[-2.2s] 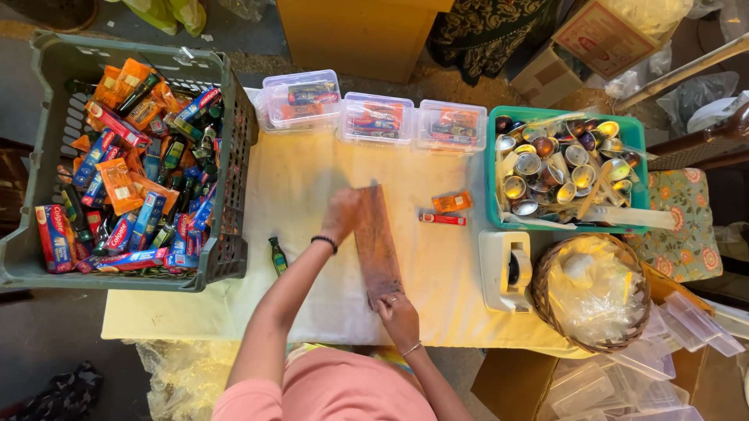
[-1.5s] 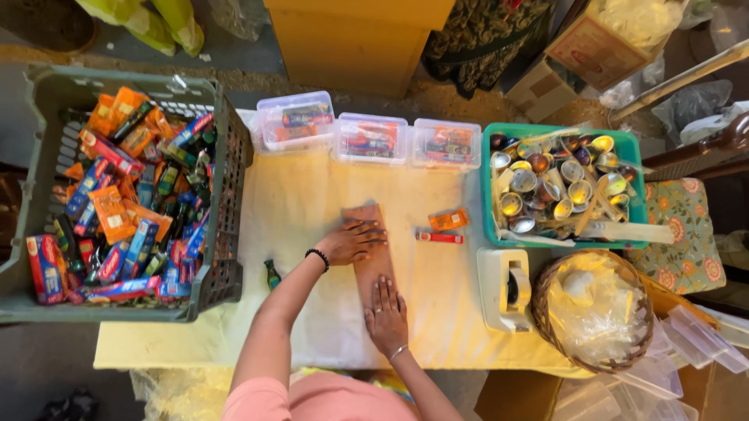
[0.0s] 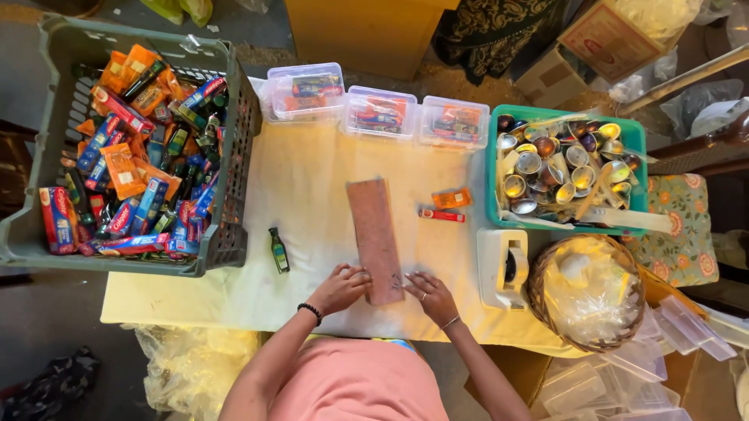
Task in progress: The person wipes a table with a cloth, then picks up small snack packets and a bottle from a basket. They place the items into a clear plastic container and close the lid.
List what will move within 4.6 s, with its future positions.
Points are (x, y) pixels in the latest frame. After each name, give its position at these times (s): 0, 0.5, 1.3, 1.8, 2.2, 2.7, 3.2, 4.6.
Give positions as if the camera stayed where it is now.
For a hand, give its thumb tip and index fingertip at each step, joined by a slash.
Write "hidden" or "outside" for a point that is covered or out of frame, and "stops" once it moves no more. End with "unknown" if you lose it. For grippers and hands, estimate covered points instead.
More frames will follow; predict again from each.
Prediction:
pinkish-brown cloth: (376, 241) (374, 234) (373, 234) (376, 239) (373, 239) (378, 240) (382, 258) (385, 265)
left hand: (358, 291)/(368, 285) (369, 283)/(373, 281) (363, 289)/(366, 284) (347, 291)/(360, 282) (358, 289)/(365, 285) (365, 278)/(372, 272) (366, 249)/(368, 245) (389, 319)/(391, 291)
right hand: (419, 292)/(405, 284) (388, 283)/(394, 252) (415, 265)/(411, 257) (415, 285)/(403, 288) (398, 283)/(393, 281) (403, 276)/(395, 269) (404, 250)/(398, 249) (386, 237)/(386, 209)

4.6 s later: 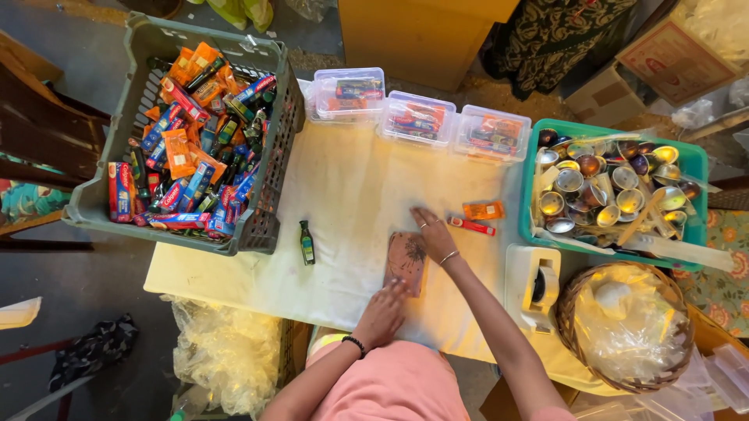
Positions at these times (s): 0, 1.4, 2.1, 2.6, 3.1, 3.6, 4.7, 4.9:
pinkish-brown cloth: (405, 263) (404, 261) (399, 264) (390, 264) (379, 274) (364, 271) (384, 290) (371, 288)
small dark green bottle: (307, 243) (307, 243) (307, 243) (307, 243) (307, 243) (307, 243) (312, 232) (340, 250)
left hand: (403, 316)/(408, 289) (379, 268)/(383, 257) (376, 261)/(375, 257) (380, 266)/(366, 260) (364, 285)/(368, 259) (361, 284)/(368, 253) (329, 235)/(309, 217) (343, 245)/(348, 239)
right hand: (409, 235)/(412, 207) (427, 269)/(425, 255) (427, 257)/(427, 257) (401, 268)/(412, 262) (398, 257)/(403, 254) (375, 273)/(373, 267) (380, 291)/(385, 282) (369, 291)/(369, 281)

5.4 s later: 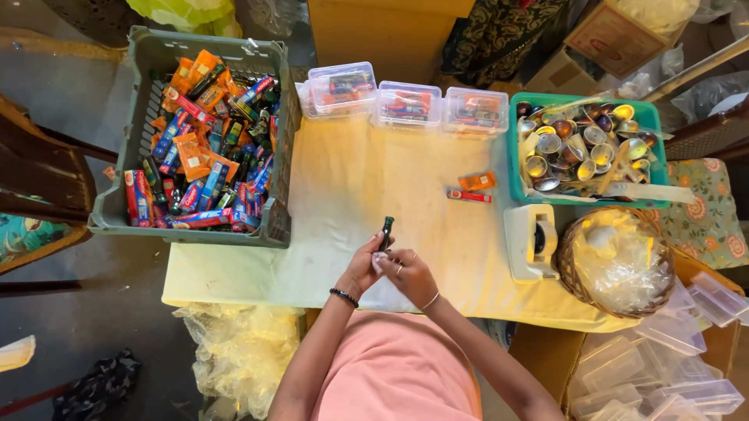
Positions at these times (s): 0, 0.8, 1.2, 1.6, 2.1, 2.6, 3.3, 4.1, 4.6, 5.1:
pinkish-brown cloth: (382, 260) (416, 256) (416, 257) (413, 234) (407, 249) (416, 236) (423, 219) (420, 208) (423, 231) (425, 233)
small dark green bottle: (385, 236) (413, 237) (418, 236) (407, 255) (406, 238) (407, 230) (408, 232) (408, 221) (424, 212) (416, 221)
left hand: (379, 236)/(385, 235) (401, 233)/(406, 235) (392, 228)/(418, 225) (394, 240)/(405, 248) (389, 230)/(408, 226) (394, 220)/(409, 212) (398, 220)/(407, 221) (400, 210)/(410, 214) (414, 199)/(427, 193) (404, 203)/(419, 196)
right hand: (383, 266)/(379, 261) (413, 266)/(409, 258) (415, 263)/(414, 256) (411, 236)/(408, 230) (412, 259)/(399, 246) (426, 244)/(408, 231) (426, 222)/(420, 211) (431, 219)/(414, 201) (437, 238)/(417, 227) (430, 240)/(416, 222)

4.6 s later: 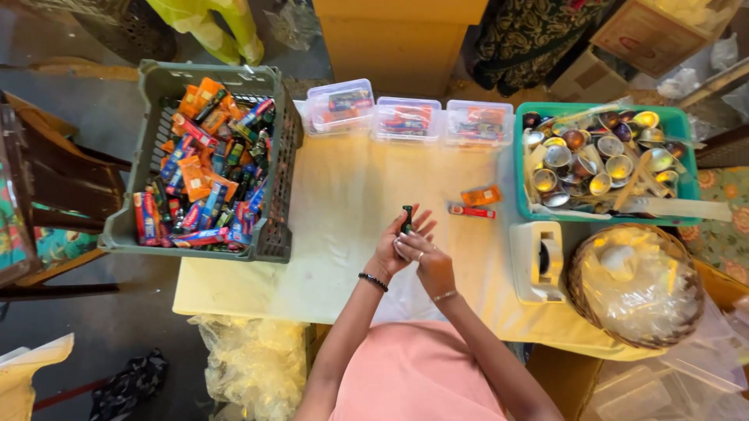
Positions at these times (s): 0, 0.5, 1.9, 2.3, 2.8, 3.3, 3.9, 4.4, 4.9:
pinkish-brown cloth: (405, 247) (412, 247) (412, 231) (421, 251) (416, 231) (402, 254) (408, 269) (411, 238) (411, 237)
small dark green bottle: (405, 227) (400, 236) (406, 244) (398, 236) (400, 246) (393, 243) (394, 243) (402, 254) (401, 254)
left hand: (401, 212)/(416, 205) (393, 216)/(410, 208) (396, 227)/(405, 225) (382, 219)/(389, 213) (401, 216)/(419, 220) (388, 216)/(397, 217) (395, 219)/(405, 222) (408, 227)/(417, 236) (401, 219)/(409, 212)
right hand: (420, 254)/(397, 242) (418, 254)/(404, 235) (419, 238)/(404, 231) (425, 257)/(418, 239) (421, 238)/(418, 219) (414, 263)/(396, 256) (412, 272)/(404, 261) (414, 250)/(403, 235) (417, 247)/(397, 240)

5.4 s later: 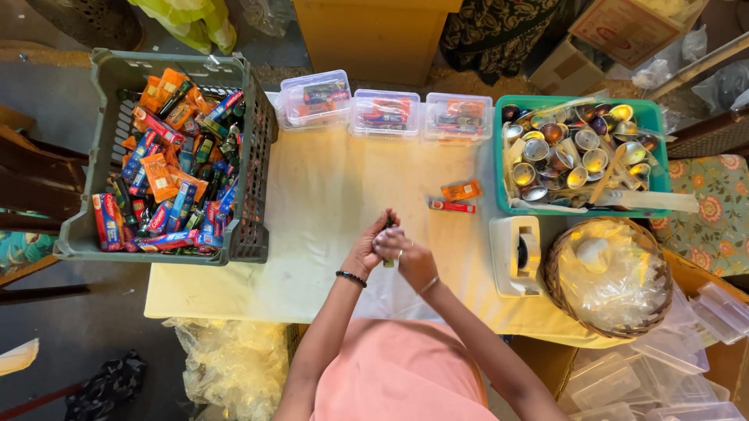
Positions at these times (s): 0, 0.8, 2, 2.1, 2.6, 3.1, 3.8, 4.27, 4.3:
pinkish-brown cloth: (387, 242) (393, 252) (401, 259) (399, 256) (409, 246) (408, 234) (412, 242) (373, 251) (373, 251)
small dark green bottle: (389, 243) (393, 216) (388, 208) stops
small red and blue toothpaste box: (452, 207) (452, 207) (416, 241) (411, 239) (401, 243) (384, 238) (371, 236) stops
left hand: (381, 213)/(387, 209) (390, 195)/(396, 187) (398, 265)/(393, 250) (396, 264)/(392, 250) (392, 253)/(389, 241) (380, 254)/(381, 240) (376, 253)/(375, 242) stops
right hand: (395, 251)/(377, 246) (394, 252)/(391, 240) (403, 266)/(399, 258) (402, 263)/(396, 256) (406, 248)/(404, 244) (405, 244)/(401, 235) (408, 246)/(406, 235) (383, 254)/(381, 248) (378, 256)/(377, 251)

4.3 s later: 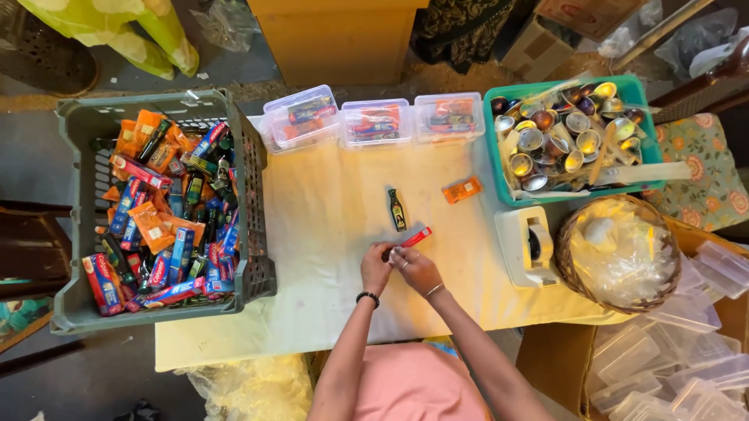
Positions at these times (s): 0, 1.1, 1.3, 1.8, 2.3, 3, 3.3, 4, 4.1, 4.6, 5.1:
pinkish-brown cloth: (396, 255) (407, 254) (414, 255) (402, 260) (422, 242) (433, 242) (427, 246) (415, 247) (429, 243) (436, 246) (413, 249)
small red and blue toothpaste box: (412, 241) (417, 243) (419, 243) (411, 243) (406, 252) (405, 248) (404, 250) (402, 256) (406, 255) (400, 251) (402, 248)
left hand: (394, 258)/(392, 247) (407, 261)/(400, 251) (409, 265)/(401, 257) (396, 260)/(394, 253) (400, 267)/(394, 258) (394, 259)/(392, 252) (394, 266)/(391, 253) (394, 270)/(390, 252) (393, 271)/(390, 253) (395, 259)/(389, 240) (412, 251)/(405, 233)
right hand: (401, 259)/(399, 254) (410, 261)/(406, 252) (413, 261)/(407, 247) (405, 264)/(395, 260) (416, 251)/(407, 243) (430, 239)/(432, 230) (421, 253)/(418, 241) (414, 256)/(406, 250) (426, 249)/(419, 239) (437, 247)/(436, 234) (425, 257)/(409, 246)

